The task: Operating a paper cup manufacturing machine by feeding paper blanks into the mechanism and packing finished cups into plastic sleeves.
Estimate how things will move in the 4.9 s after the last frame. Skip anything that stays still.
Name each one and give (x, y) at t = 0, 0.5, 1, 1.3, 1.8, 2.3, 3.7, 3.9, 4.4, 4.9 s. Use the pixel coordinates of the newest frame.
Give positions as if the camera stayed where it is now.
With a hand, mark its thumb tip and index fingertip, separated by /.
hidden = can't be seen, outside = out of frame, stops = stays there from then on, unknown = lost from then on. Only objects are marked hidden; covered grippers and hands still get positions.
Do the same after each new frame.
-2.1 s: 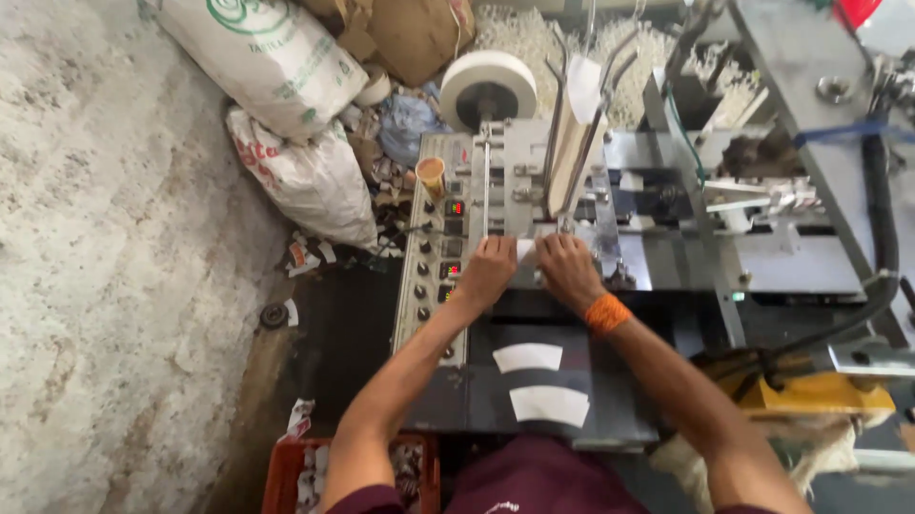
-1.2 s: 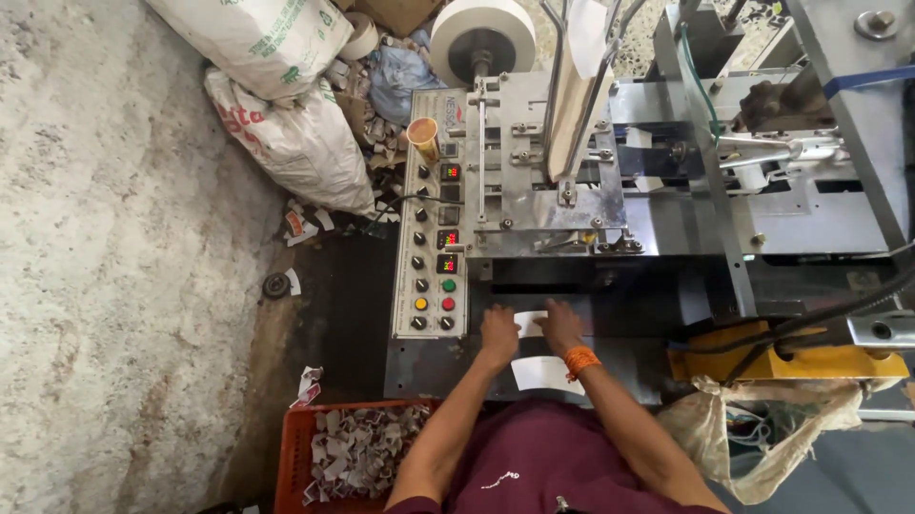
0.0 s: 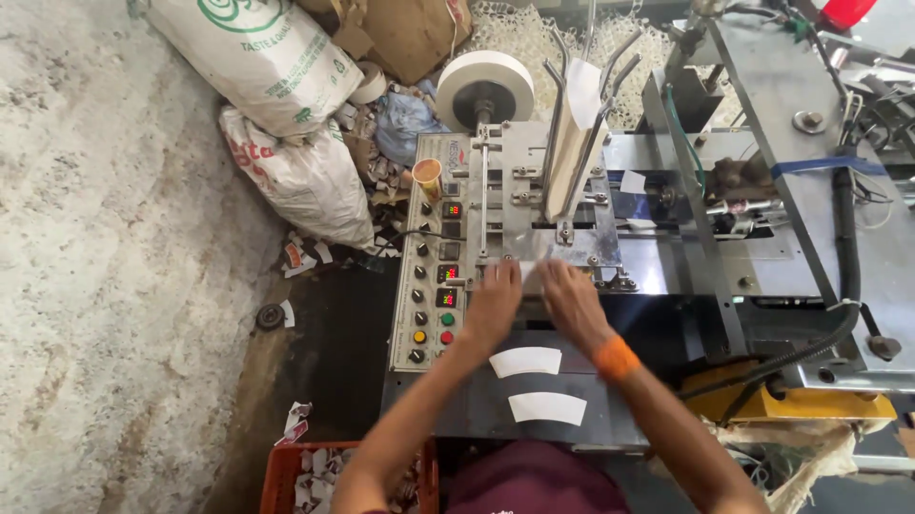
white curved paper blank: (530, 271) (524, 255) (524, 339) (525, 358) (523, 360) (523, 360) hidden hidden hidden hidden
white curved paper blank: (548, 407) (548, 407) (548, 407) (548, 407) (544, 399) (525, 259) (522, 358) stops
white curved paper blank: hidden hidden hidden hidden hidden (544, 408) (532, 404) (533, 400) (538, 396) (537, 391)
left hand: (503, 298)/(509, 269) (499, 267)/(504, 256) (514, 346)/(509, 333) (510, 368)/(503, 346) (530, 420)/(530, 386) (498, 278)/(503, 257) (496, 378)/(492, 378) (519, 421)/(520, 403) (517, 411)/(522, 405) (523, 407)/(528, 401)
right hand: (543, 300)/(541, 268) (538, 273)/(541, 258) (537, 340)/(544, 327) (538, 359)/(550, 344) (555, 421)/(553, 389) (541, 283)/(538, 253) (545, 409)/(549, 379) (558, 421)/(548, 396) (557, 411)/(551, 390) (556, 411)/(552, 380)

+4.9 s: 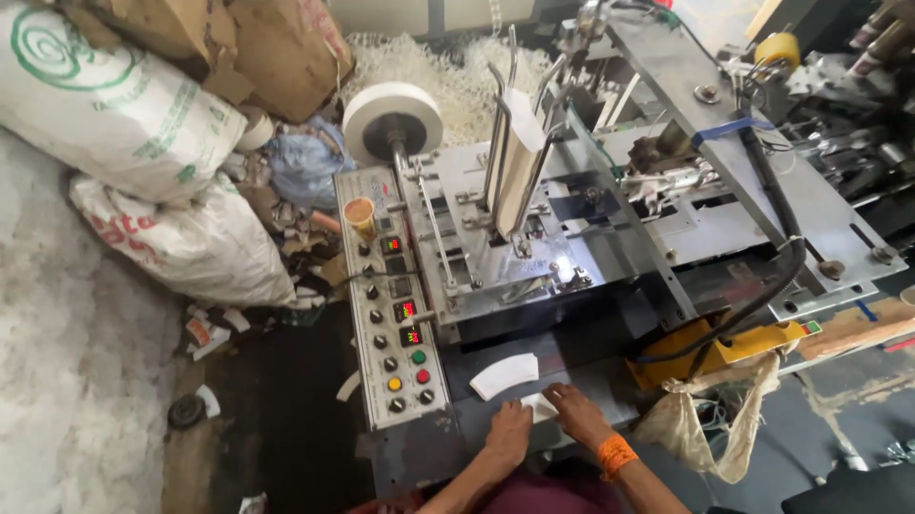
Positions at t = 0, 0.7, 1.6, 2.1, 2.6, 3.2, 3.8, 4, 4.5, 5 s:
white curved paper blank: (538, 407) (529, 309) (521, 344) (526, 369) (518, 378) (518, 378) (518, 378) hidden hidden hidden
white curved paper blank: hidden (559, 408) (559, 408) (559, 408) (556, 410) (513, 281) (517, 350) (513, 374) stops
white curved paper blank: hidden hidden hidden hidden hidden (557, 414) (557, 414) (557, 414) (554, 410) (549, 362)
left hand: (524, 427)/(527, 419) (500, 335)/(496, 309) (503, 354)/(494, 338) (512, 391)/(501, 373) (538, 429)/(526, 402) (477, 287)/(479, 266) (502, 358)/(487, 342) (497, 382)/(490, 372) (531, 431)/(528, 406) (517, 375)/(510, 352)
right hand: (556, 420)/(544, 392) (538, 326)/(529, 296) (539, 343)/(526, 324) (532, 373)/(538, 358) (557, 417)/(545, 393) (516, 292)/(511, 262) (528, 349)/(522, 329) (514, 365)/(515, 352) (558, 422)/(545, 393) (547, 369)/(540, 341)

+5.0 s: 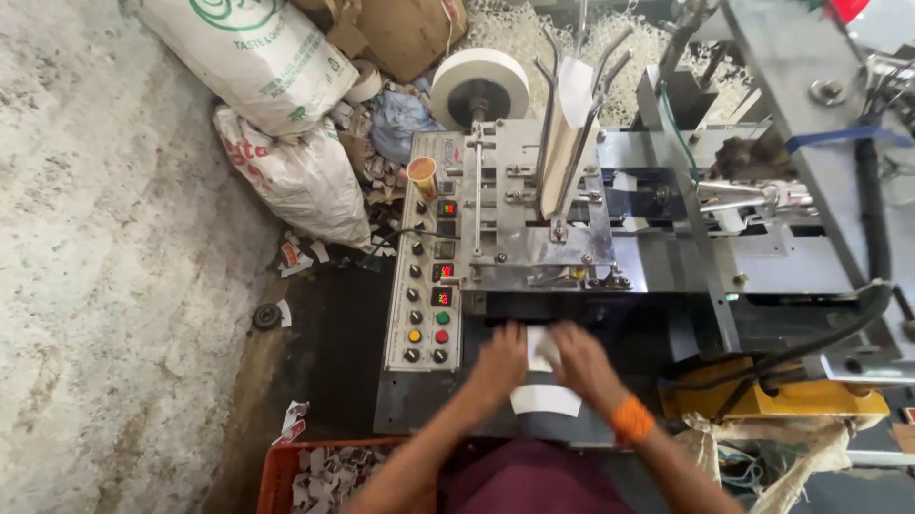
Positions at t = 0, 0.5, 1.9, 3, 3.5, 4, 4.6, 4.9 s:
white curved paper blank: (539, 347) (541, 391) (514, 312) (516, 359) (516, 359) (516, 359) hidden hidden
white curved paper blank: hidden hidden (544, 401) (541, 403) (518, 256) (516, 266) (522, 353) (518, 359)
left hand: (519, 356)/(518, 333) (527, 409)/(522, 384) (509, 321)/(507, 303) (526, 418)/(527, 399) (490, 270)/(497, 244) (493, 277)/(495, 269) (509, 358)/(501, 349) (525, 396)/(528, 386)
right hand: (550, 360)/(550, 330) (556, 403)/(553, 375) (540, 325)/(536, 299) (553, 417)/(548, 388) (537, 277)/(531, 248) (541, 275)/(535, 266) (529, 347)/(535, 341) (545, 400)/(548, 373)

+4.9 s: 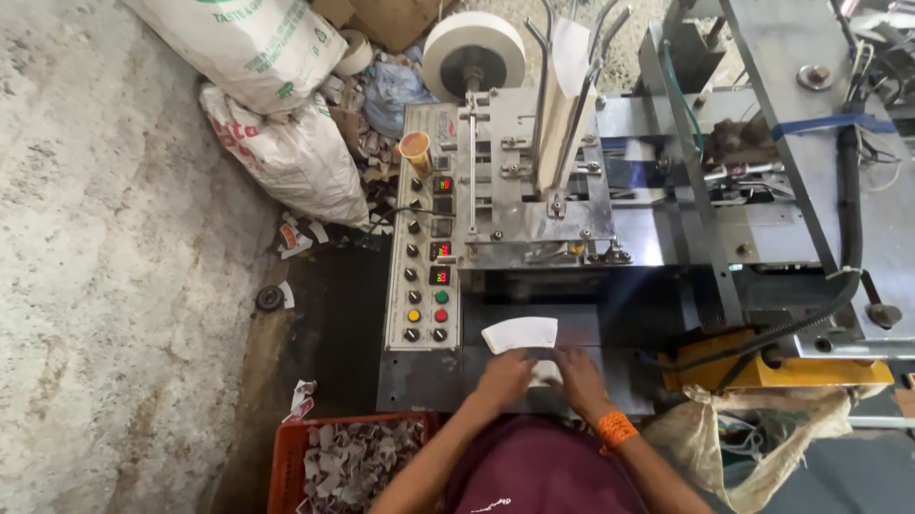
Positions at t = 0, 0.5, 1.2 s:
white curved paper blank: (545, 373) (542, 371) (509, 231)
left hand: (527, 369)/(530, 359) (528, 382)/(529, 357) (493, 239)/(496, 219)
right hand: (548, 372)/(550, 346) (551, 380)/(549, 348) (532, 245)/(530, 216)

